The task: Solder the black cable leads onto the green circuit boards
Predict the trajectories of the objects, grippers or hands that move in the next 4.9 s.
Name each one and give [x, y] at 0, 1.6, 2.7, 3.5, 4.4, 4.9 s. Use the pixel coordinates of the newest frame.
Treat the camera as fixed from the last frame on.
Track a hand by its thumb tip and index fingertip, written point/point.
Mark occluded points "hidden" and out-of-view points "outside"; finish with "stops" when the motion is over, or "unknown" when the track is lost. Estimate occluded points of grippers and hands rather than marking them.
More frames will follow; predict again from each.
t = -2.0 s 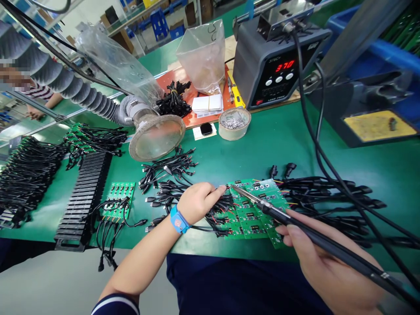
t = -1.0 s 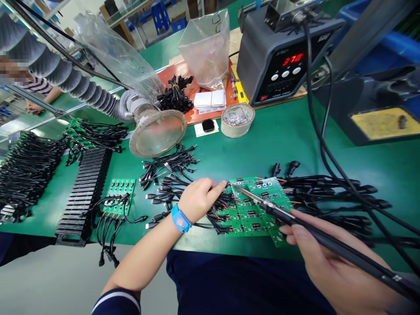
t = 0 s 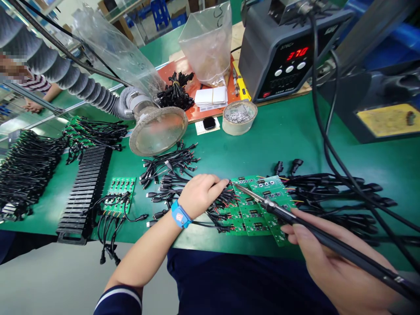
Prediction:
black soldering iron: [323, 237] [349, 248] hidden [333, 260] [326, 261] [327, 256]
bunch of black cable leads: [220, 199] [215, 200] [218, 209] [219, 210] stops
left hand: [220, 187]/[227, 180] [219, 191]/[227, 185] [221, 201]/[229, 201] [224, 202]/[232, 198] stops
right hand: [290, 227]/[292, 212] [335, 237]/[323, 223] unknown

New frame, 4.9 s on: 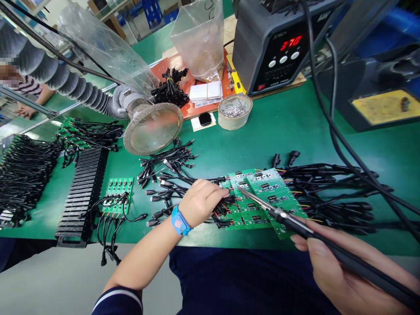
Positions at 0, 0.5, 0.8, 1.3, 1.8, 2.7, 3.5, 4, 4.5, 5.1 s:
black soldering iron: [326, 246] [329, 241] [330, 239] [340, 242] [354, 264] [340, 266] [336, 266] [339, 262] [339, 274] [363, 271]
bunch of black cable leads: [220, 207] [223, 206] [224, 206] [211, 193] [215, 212] [216, 214] [217, 216] [218, 216] stops
left hand: [223, 197]/[229, 194] [221, 196]/[229, 193] [221, 195]/[228, 192] [221, 193]/[225, 174] [219, 203]/[236, 201] [223, 207]/[233, 204] [224, 208]/[232, 204] [224, 208]/[231, 203] [225, 209]/[231, 204] [231, 217]/[237, 197]

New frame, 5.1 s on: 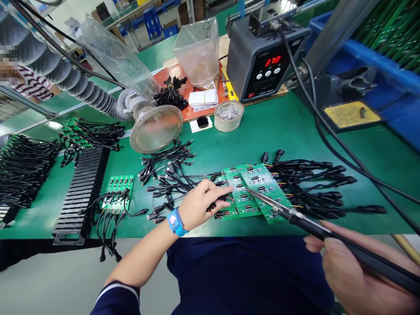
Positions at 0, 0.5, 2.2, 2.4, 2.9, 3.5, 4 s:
black soldering iron: [331, 239] [333, 255] hidden [328, 250] [332, 250] [334, 262] [331, 263]
bunch of black cable leads: [218, 206] [219, 211] [218, 213] [218, 213] [225, 229] [224, 227] [224, 225]
left hand: [227, 204]/[232, 187] [227, 207]/[236, 194] [225, 208]/[231, 202] [226, 207]/[232, 199] [225, 218]/[240, 196] [228, 216]/[237, 214] [226, 215]/[236, 214]
right hand: [320, 233]/[317, 225] [313, 252]/[310, 241] unknown

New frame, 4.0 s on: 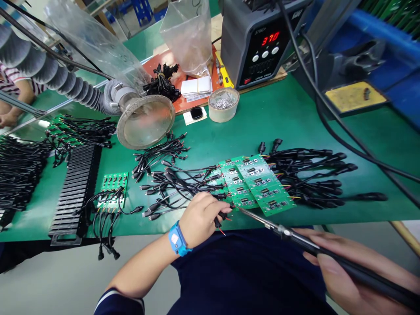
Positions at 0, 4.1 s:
bunch of black cable leads: [219, 220] [218, 177]
left hand: [221, 210]/[231, 208] [231, 181]/[238, 172]

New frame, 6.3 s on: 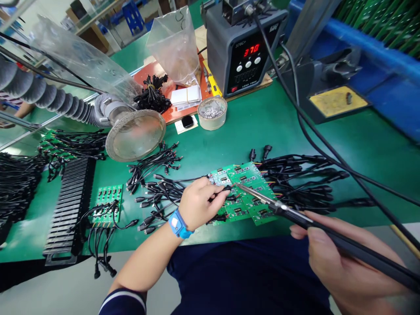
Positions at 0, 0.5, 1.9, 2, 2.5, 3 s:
black soldering iron: [325, 233] [324, 236] [325, 236] [318, 243] [305, 245] [309, 244]
bunch of black cable leads: [218, 192] [218, 191] [208, 194] stops
left hand: [228, 193]/[225, 191] [228, 191]/[225, 191] [216, 193]/[213, 198] stops
right hand: [305, 226]/[304, 218] [304, 227]/[301, 223] [300, 229]/[300, 217] [297, 237]/[292, 224] [281, 235]/[276, 222] [292, 235]/[283, 228]

